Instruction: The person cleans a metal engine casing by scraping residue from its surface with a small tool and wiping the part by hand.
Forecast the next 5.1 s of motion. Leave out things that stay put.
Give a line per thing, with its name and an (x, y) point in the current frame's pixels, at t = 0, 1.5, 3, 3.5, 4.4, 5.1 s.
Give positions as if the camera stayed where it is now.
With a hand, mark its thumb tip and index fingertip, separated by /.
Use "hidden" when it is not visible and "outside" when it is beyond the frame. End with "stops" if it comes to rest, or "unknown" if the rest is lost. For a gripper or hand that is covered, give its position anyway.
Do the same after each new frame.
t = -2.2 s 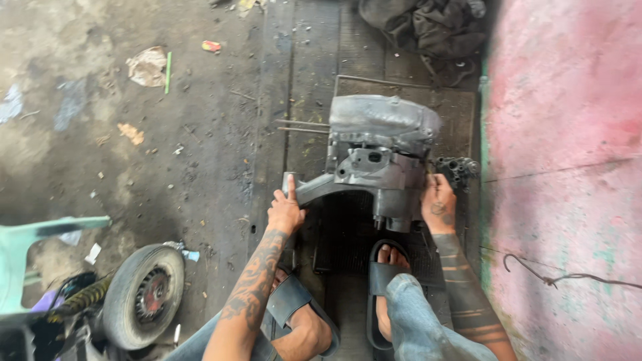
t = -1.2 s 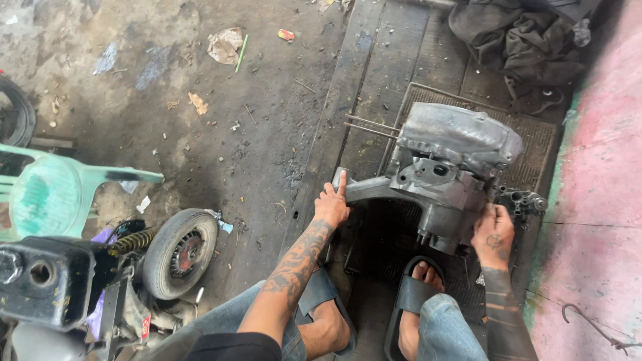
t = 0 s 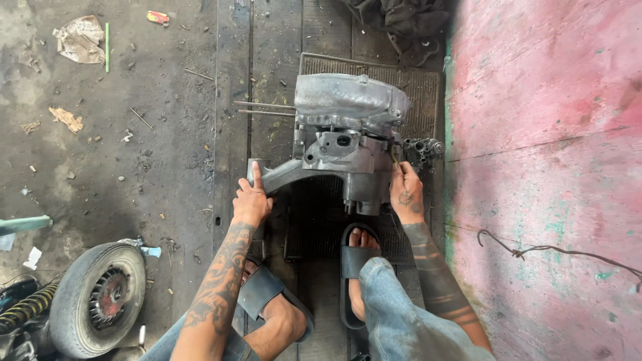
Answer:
small yellow-handled brush: (396, 163) (389, 152) (404, 162) (397, 149) (387, 152) (387, 149)
right hand: (397, 165)/(391, 174) (390, 158)/(385, 164) (397, 162)/(396, 164) (402, 155)/(396, 155) (387, 162)/(389, 165) (388, 160)/(386, 161)

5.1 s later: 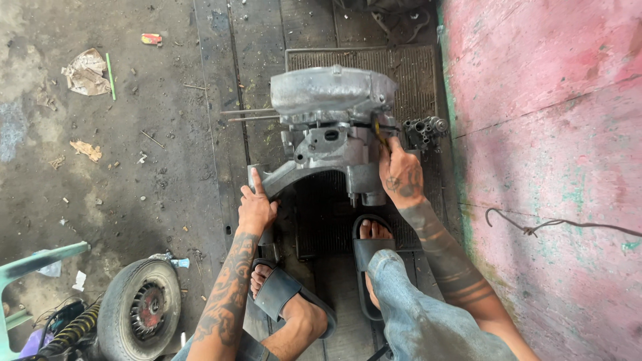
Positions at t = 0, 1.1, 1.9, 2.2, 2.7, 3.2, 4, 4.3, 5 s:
grey metal engine casing: (333, 130) (331, 131) (336, 123) (332, 121) (339, 118) (331, 120) (334, 148) (335, 156) (341, 170)
small yellow-handled brush: (381, 136) (394, 159) (394, 150) (391, 149) (405, 162) (427, 146) (424, 177) (419, 180) (418, 187)
left hand: (281, 203)/(252, 170) (279, 202)/(251, 170) (283, 196)/(258, 174) (286, 178)/(263, 161) (282, 217)/(252, 202) (284, 224)/(258, 214) (276, 246)/(250, 231) (260, 239)/(251, 236) (332, 150)/(302, 124)
right hand: (384, 148)/(383, 149) (393, 165)/(390, 168) (394, 155)/(388, 158) (392, 152)/(389, 150) (401, 165)/(401, 161) (426, 138)/(422, 142) (403, 183)/(418, 179) (402, 189)/(416, 186) (407, 198)/(426, 197)

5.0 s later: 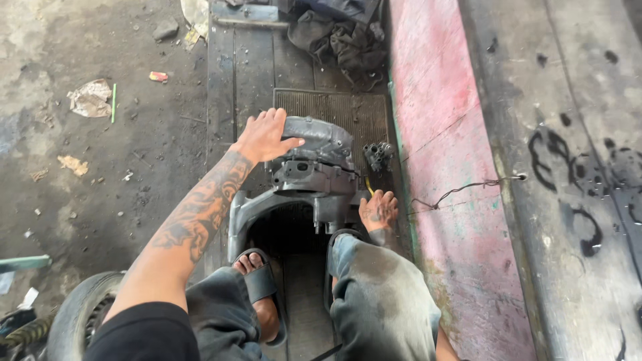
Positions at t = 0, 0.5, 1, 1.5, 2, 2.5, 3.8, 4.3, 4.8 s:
small yellow-handled brush: (370, 192) (360, 200) (360, 198) (361, 195) (363, 197) (363, 201) (387, 202) stops
right hand: (362, 200)/(377, 200) (361, 207)/(365, 208) (361, 203)/(365, 210) (361, 196)/(363, 207) (359, 199)/(363, 210) (361, 203)/(366, 212) (368, 200)/(382, 201) (366, 200)/(379, 200) (367, 195)/(379, 196)

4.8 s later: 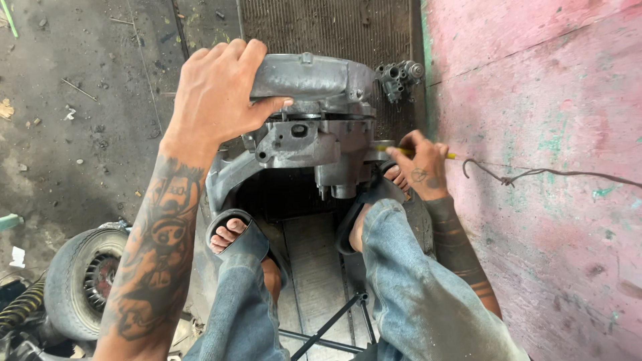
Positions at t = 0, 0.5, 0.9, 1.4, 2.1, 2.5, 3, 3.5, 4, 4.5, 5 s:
grey metal engine casing: (304, 122) (299, 118) (297, 120) (290, 125) (295, 122) stops
small yellow-handled brush: (407, 152) (399, 143) (415, 138) (413, 142) (378, 137) (370, 134) (358, 129) (352, 134) (354, 135) (351, 129) (340, 131)
left hand: (292, 100)/(255, 67) (280, 97)/(244, 60) (277, 104)/(249, 47) (272, 107)/(253, 56) (271, 102)/(253, 55) (273, 96)/(249, 53) (269, 104)/(248, 56) stops
right hand: (384, 149)/(399, 149) (374, 143)/(392, 144) (394, 138)/(411, 135) (395, 142)/(408, 141) (363, 131)/(373, 134) (352, 127)/(368, 136) (333, 131)/(348, 130) (330, 124)/(339, 131) (336, 130)/(348, 135) (331, 124)/(343, 130) (332, 128)/(335, 125)

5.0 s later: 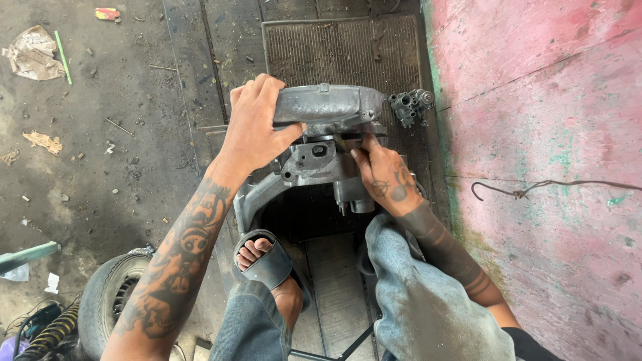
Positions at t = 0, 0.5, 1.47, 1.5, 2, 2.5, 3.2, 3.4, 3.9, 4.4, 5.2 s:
small yellow-handled brush: (363, 153) (372, 168) (386, 170) (384, 170) (388, 183) (389, 186) (389, 186) (392, 189) (380, 179) (382, 178) (396, 180)
right hand: (356, 151)/(358, 148) (375, 168)/(377, 170) (386, 163)/(389, 166) (382, 165)/(384, 169) (383, 164)/(383, 165) (380, 173)/(381, 174) (384, 170)/(382, 173) (387, 169)/(387, 172) (374, 171)/(373, 173) (374, 172)/(377, 174) (390, 165)/(394, 169)

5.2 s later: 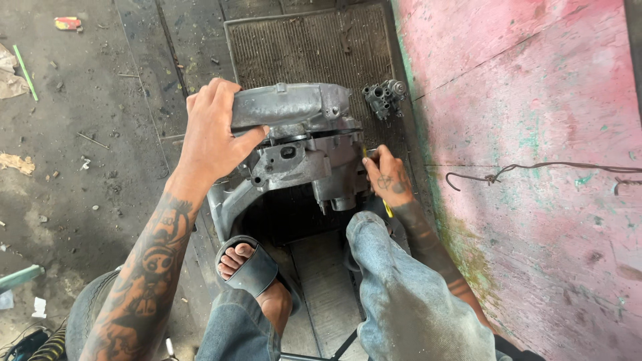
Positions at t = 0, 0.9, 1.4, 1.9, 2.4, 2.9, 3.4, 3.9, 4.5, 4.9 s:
grey metal engine casing: (294, 146) (294, 153) (299, 144) (295, 151) (296, 159) (296, 164) stops
small yellow-handled brush: (373, 174) (362, 181) (374, 173) (368, 132) (357, 164) (360, 170) (362, 167) (364, 164) (362, 163) (353, 163)
left hand: (263, 134)/(241, 100) (264, 136)/(242, 95) (274, 114)/(240, 87) (270, 119)/(242, 91) (265, 131)/(235, 96) (279, 136)/(240, 105) (288, 133)/(244, 110) (293, 131)/(244, 111) (256, 106)/(246, 112) (248, 107)/(247, 109)
right hand: (366, 160)/(371, 163) (357, 169)/(358, 170) (357, 148)/(360, 153) (365, 130)/(370, 133) (356, 170)/(359, 156) (355, 172)/(351, 159) (358, 177)/(357, 160) (360, 169)/(357, 154) (361, 172)/(357, 154) (354, 177)/(349, 157)

